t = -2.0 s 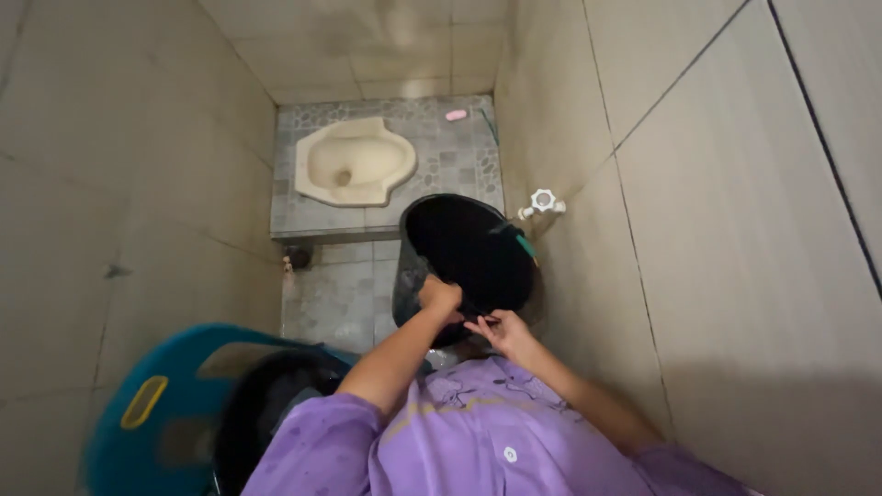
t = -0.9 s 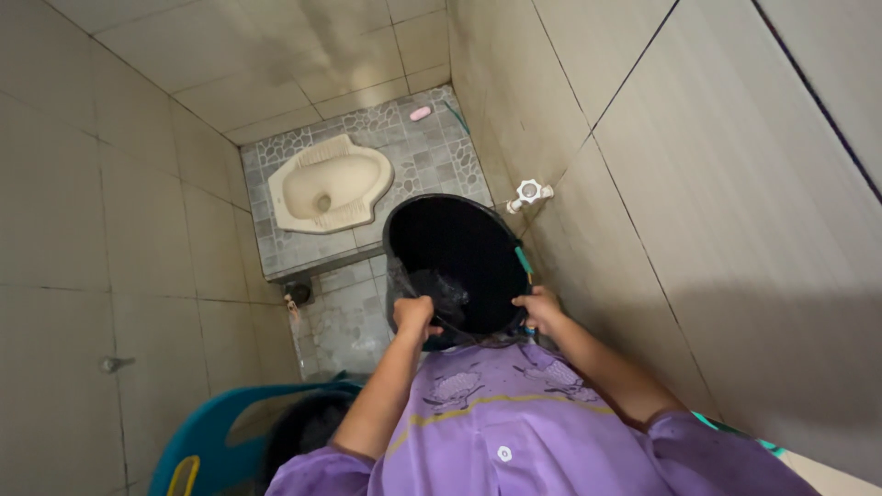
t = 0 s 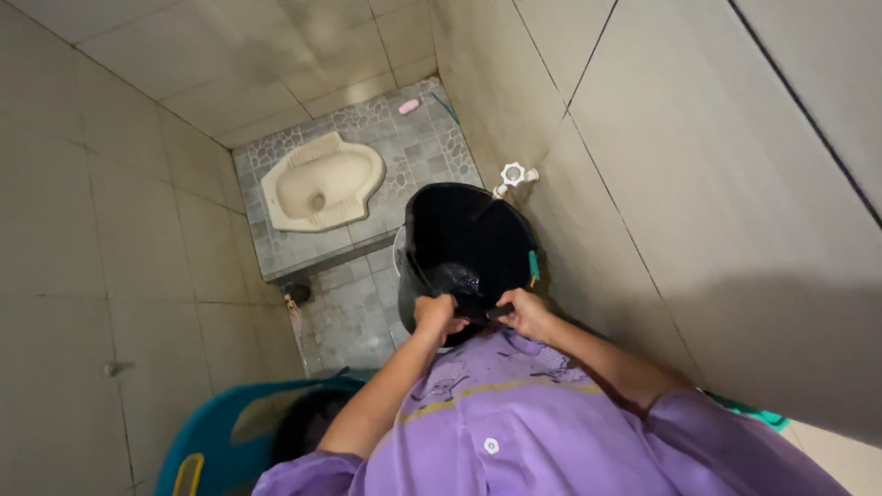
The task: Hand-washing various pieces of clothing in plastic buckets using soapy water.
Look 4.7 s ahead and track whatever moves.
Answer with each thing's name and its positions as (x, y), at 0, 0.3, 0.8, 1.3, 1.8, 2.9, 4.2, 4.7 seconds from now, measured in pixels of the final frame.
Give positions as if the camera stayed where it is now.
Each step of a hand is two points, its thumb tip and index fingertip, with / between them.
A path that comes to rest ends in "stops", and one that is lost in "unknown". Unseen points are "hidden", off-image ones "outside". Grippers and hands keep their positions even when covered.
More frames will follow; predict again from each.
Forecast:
black bucket with green handle grip: (469, 258) (475, 250) (477, 250) (477, 241) (474, 244) (472, 256) (476, 261) (475, 262)
left hand: (454, 298)/(456, 305) (455, 290)/(432, 291) (455, 292)/(450, 300) stops

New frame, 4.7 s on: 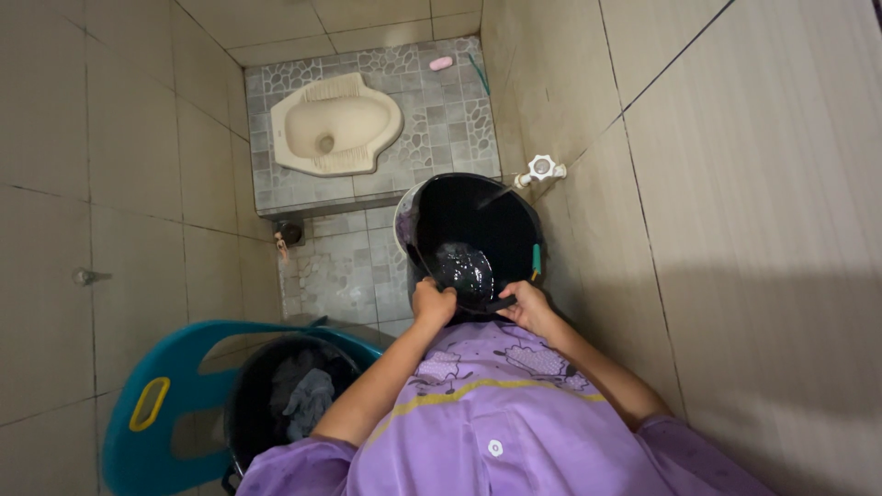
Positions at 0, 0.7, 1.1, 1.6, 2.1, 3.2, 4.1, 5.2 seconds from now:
black bucket with green handle grip: (474, 245) (472, 244) (466, 247) (401, 278) (321, 330) (285, 323) (413, 266) (439, 278)
left hand: (449, 288)/(443, 283) (448, 288)/(440, 287) (442, 296)/(433, 292) (379, 332)/(357, 338) (367, 376)/(353, 376) (356, 364)/(346, 357) (401, 318)/(367, 311) (424, 287)/(394, 271)
right hand: (504, 291)/(506, 290) (503, 290)/(502, 288) (500, 292)/(501, 288) (463, 269)/(468, 268) (303, 379)/(277, 345) (267, 442)/(214, 419) (489, 272)/(492, 269) (506, 310)/(502, 302)

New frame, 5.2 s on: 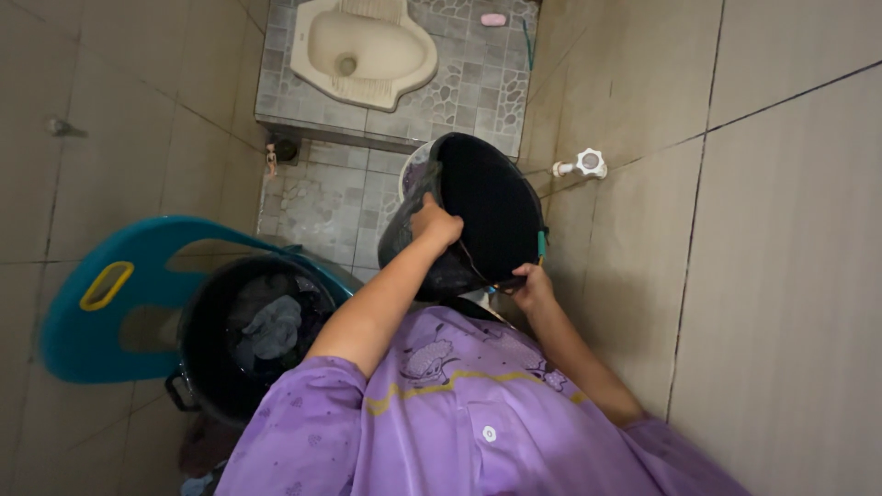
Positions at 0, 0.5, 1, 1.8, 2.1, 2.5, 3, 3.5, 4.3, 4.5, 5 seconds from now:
black bucket with green handle grip: (466, 218) (467, 215) (465, 215) (466, 215) (464, 215) (464, 214) (394, 225) (315, 256) (277, 256) (275, 248) (311, 237)
left hand: (455, 220)/(426, 196) (458, 219)/(428, 193) (458, 221)/(431, 196) (456, 223)/(427, 194) (454, 224)/(423, 194) (445, 228)/(418, 201) (369, 288)/(334, 282) (318, 320)/(315, 315) (315, 329)/(311, 318) (306, 319)/(326, 301) (341, 298)/(331, 288)
right hand: (517, 269)/(513, 261) (520, 267)/(517, 260) (520, 269)/(515, 259) (518, 271)/(513, 261) (514, 270)/(511, 263) (510, 266)/(507, 260) (460, 242)/(459, 224) (294, 352)/(259, 316) (237, 416)/(193, 387) (240, 409)/(194, 382) (362, 232)/(359, 212)

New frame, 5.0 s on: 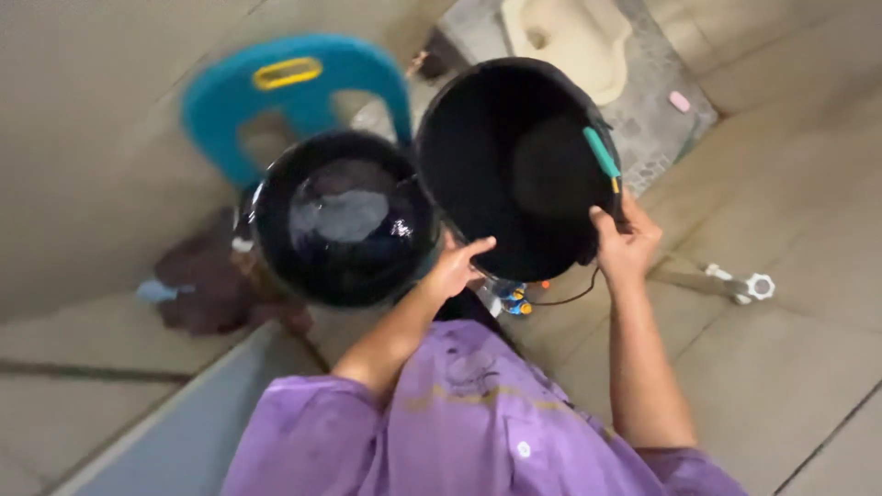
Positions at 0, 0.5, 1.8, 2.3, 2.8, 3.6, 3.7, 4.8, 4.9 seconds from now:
black bucket with green handle grip: (517, 169) (515, 122) (466, 116) stops
black garment: hidden hidden (558, 201) (562, 199) (528, 219) (649, 152) (635, 152) (610, 170) (605, 173)
left hand: (488, 239)/(470, 220) (506, 192)/(482, 168) (526, 193)/(525, 181) (539, 193)/(556, 179) (517, 226)/(516, 214) (638, 166)/(637, 140) (629, 170)/(617, 141) (601, 166)/(597, 168) (593, 168)/(590, 170)
right hand: (600, 209)/(610, 190) (590, 179)/(591, 172) (550, 218)/(554, 208) (553, 215)/(561, 214) (530, 231)/(541, 221) (667, 206)/(658, 211) (646, 199)/(609, 193) (555, 187)/(560, 169) (549, 189)/(553, 170)

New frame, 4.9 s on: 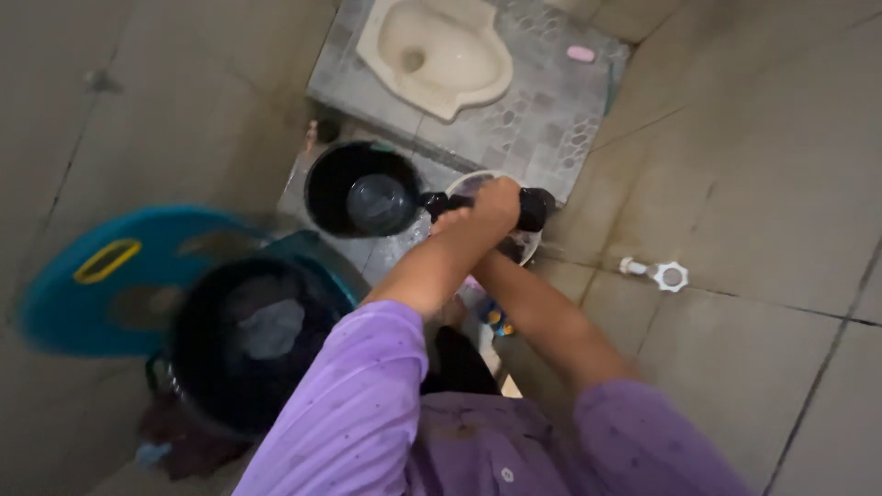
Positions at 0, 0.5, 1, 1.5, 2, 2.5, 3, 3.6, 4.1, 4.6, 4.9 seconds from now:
black garment: (513, 209) (366, 271) (322, 290) (291, 269) stops
rust, red and navy clothing bundle: (539, 209) (539, 209) (539, 209) (539, 209) (539, 209) (525, 213) (479, 228) (528, 196) (558, 190) (546, 172) (563, 152)
left hand: (508, 196)/(507, 198) (387, 279)/(355, 242) (325, 284)/(312, 272) (463, 257)/(464, 242) (467, 229)/(470, 214) (464, 236)/(463, 220) (470, 226)/(462, 216) (529, 203)/(536, 177) (586, 189)/(577, 142) (529, 112)/(546, 110) (597, 158)/(586, 136)
right hand: (446, 264)/(439, 242) (369, 347)/(347, 339) (347, 316)/(337, 296) (492, 256)/(497, 253) (504, 203)/(493, 185) (495, 226)/(495, 223) (486, 229)/(487, 226) (535, 188)/(540, 185) (584, 183)/(565, 180) (615, 173)/(579, 154) (625, 162)/(546, 146)

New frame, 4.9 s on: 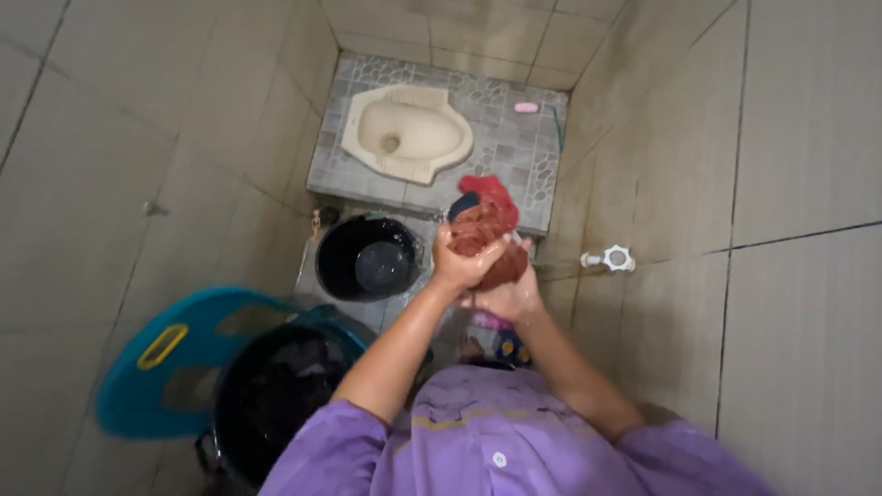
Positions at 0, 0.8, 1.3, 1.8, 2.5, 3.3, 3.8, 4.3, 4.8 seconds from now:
rust, red and navy clothing bundle: (485, 234) (487, 275) (438, 299) (318, 382) (300, 418) stops
left hand: (501, 235)/(490, 223) (509, 263)/(506, 257) (443, 272)/(439, 265) (269, 401)/(264, 402) (345, 389)/(349, 396) (451, 322)/(442, 317) (451, 301)/(444, 296) (451, 303)/(442, 290) (464, 307)/(460, 292)
right hand: (526, 233)/(468, 234) (449, 323)/(434, 310) (430, 353)/(414, 340) (308, 396)/(318, 354) (426, 381)/(419, 375) (484, 310)/(484, 300) (469, 274)/(463, 263) (474, 283)/(478, 270) (477, 288)/(479, 280)

